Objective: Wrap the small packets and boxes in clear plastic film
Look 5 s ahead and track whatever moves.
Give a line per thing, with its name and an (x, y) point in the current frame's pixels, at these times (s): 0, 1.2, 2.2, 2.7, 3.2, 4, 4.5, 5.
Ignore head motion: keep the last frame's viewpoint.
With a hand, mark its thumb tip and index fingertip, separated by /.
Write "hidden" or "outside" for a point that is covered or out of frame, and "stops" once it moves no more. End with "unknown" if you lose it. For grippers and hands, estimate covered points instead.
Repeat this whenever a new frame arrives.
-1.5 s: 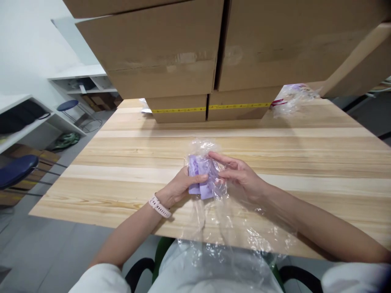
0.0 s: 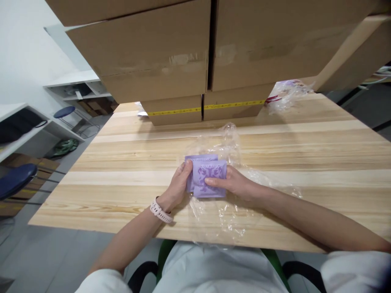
stack of purple packets: (206, 177) (227, 172) (317, 119) (299, 109) (281, 99) stops
clear plastic film sheet: (226, 195) (202, 185) (294, 106) (292, 98) (290, 88) stops
left hand: (196, 159)/(203, 164) (202, 176)/(202, 163) (192, 160)/(191, 156) (191, 158)/(192, 156) (189, 163)/(191, 164) unknown
right hand: (205, 182)/(200, 176) (230, 186)/(224, 183) (317, 120)/(349, 111) unknown

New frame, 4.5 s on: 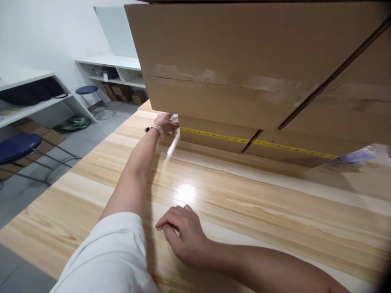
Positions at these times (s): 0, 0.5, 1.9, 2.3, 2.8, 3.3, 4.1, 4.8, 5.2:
silver and purple packet bundle: hidden (165, 168) (269, 256) stops
clear film with small sweets: hidden (154, 174) (286, 262) (296, 257) (274, 260) (275, 257) (299, 243) (269, 253) (306, 286)
clear plastic film sheet: hidden (165, 166) (275, 254) stops
right hand: (166, 227)/(158, 233) (164, 233)/(153, 242) (320, 285)/(302, 256) (357, 283)/(333, 250) (318, 252)/(307, 229) (316, 241)/(311, 238) (378, 232)/outside (292, 246)/(289, 237) (314, 248)/(291, 220)

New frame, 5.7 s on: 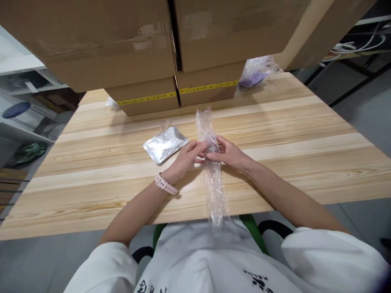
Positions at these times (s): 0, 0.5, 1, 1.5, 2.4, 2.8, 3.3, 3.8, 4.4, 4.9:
clear film with small sweets: (212, 161) (219, 161) (218, 167) (224, 153) (223, 152) (223, 151) (227, 158) (228, 160) (221, 160) (224, 159)
left hand: (210, 146)/(206, 150) (197, 142)/(192, 145) (200, 144)/(200, 145) (193, 136)/(183, 144) (172, 143)/(176, 132) (208, 167)/(207, 168) (202, 173)/(194, 178) (208, 190)/(215, 164) (213, 189)/(215, 164) (184, 153)/(182, 153)
right hand: (205, 157)/(203, 139) (214, 141)/(213, 139) (207, 161)/(199, 143) (225, 139)/(224, 130) (250, 127)/(251, 128) (233, 138)/(234, 134) (269, 123)/(265, 119) (262, 138)/(257, 129) (217, 137)/(213, 131) (244, 123)/(243, 116)

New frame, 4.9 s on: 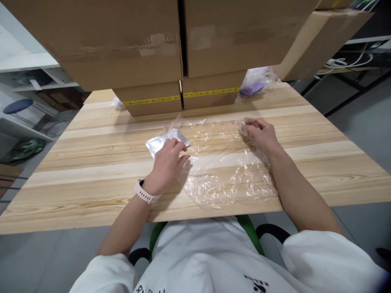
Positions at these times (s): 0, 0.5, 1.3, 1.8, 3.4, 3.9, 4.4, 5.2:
silver and purple packet bundle: (166, 143) (166, 143) (166, 143) (166, 143) (168, 144) (177, 140) (174, 143) (185, 156)
clear film with small sweets: (225, 160) (236, 158) (234, 119) (295, 101) (249, 89) stops
clear plastic film sheet: (168, 138) (168, 138) hidden hidden (169, 138) (178, 135) (180, 138) (186, 152)
left hand: (186, 154)/(184, 153) (212, 170)/(209, 151) (229, 130)/(233, 120) (231, 157)/(234, 148) (173, 155)/(173, 142) (179, 144)/(181, 139) (174, 146)/(174, 142) (185, 151)/(186, 149)
right hand: (244, 127)/(244, 121) (269, 119)/(272, 118) (247, 119)/(236, 125) (281, 114)/(289, 101) unknown

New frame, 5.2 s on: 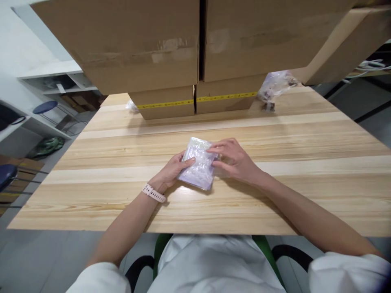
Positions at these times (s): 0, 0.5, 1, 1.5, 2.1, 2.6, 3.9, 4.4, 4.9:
silver and purple packet bundle: (199, 164) (206, 174) (193, 152) (178, 143) (203, 162) (207, 160) (216, 155) (216, 157) (256, 153)
clear plastic film sheet: (201, 160) (214, 165) (193, 150) (183, 157) (208, 175) (192, 169) (185, 161) (178, 162) (192, 160)
left hand: (199, 159)/(199, 156) (206, 181)/(209, 160) (198, 160)/(192, 149) (183, 148)/(178, 144) (207, 168)/(203, 155) (194, 150)/(207, 146) (153, 138)/(168, 133) (131, 135)/(147, 134) (150, 133)/(145, 118)
right hand: (213, 161)/(208, 155) (233, 138)/(231, 134) (214, 164)/(211, 148) (210, 193)/(200, 197) (226, 143)/(220, 146) (206, 165)/(206, 148) (210, 177)/(209, 152) (226, 163)/(211, 147) (265, 167)/(253, 147)

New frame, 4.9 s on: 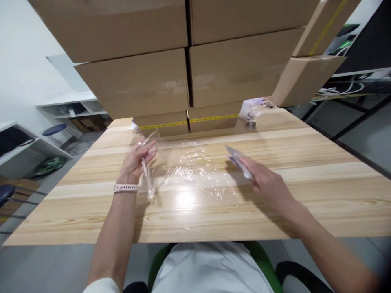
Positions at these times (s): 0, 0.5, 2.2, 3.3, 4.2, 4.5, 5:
silver and purple packet bundle: (239, 163) (280, 174) (244, 115) stops
clear plastic film sheet: (186, 171) (243, 170) (262, 114) stops
film-wrapped purple packets: hidden hidden (134, 122) (130, 130) (199, 174) (198, 175) (203, 177)
left hand: (150, 148)/(146, 136) (269, 169)/(259, 146) (177, 167)/(178, 168) (139, 132)/(134, 134) (204, 196)/(210, 183) (197, 180)/(193, 155) (197, 188)/(196, 159)
right hand: (249, 175)/(237, 158) (266, 176)/(258, 168) (249, 121)/(254, 115) (205, 153)/(204, 153) (206, 162)/(202, 159) (207, 183)/(205, 174) (208, 175)/(210, 168)

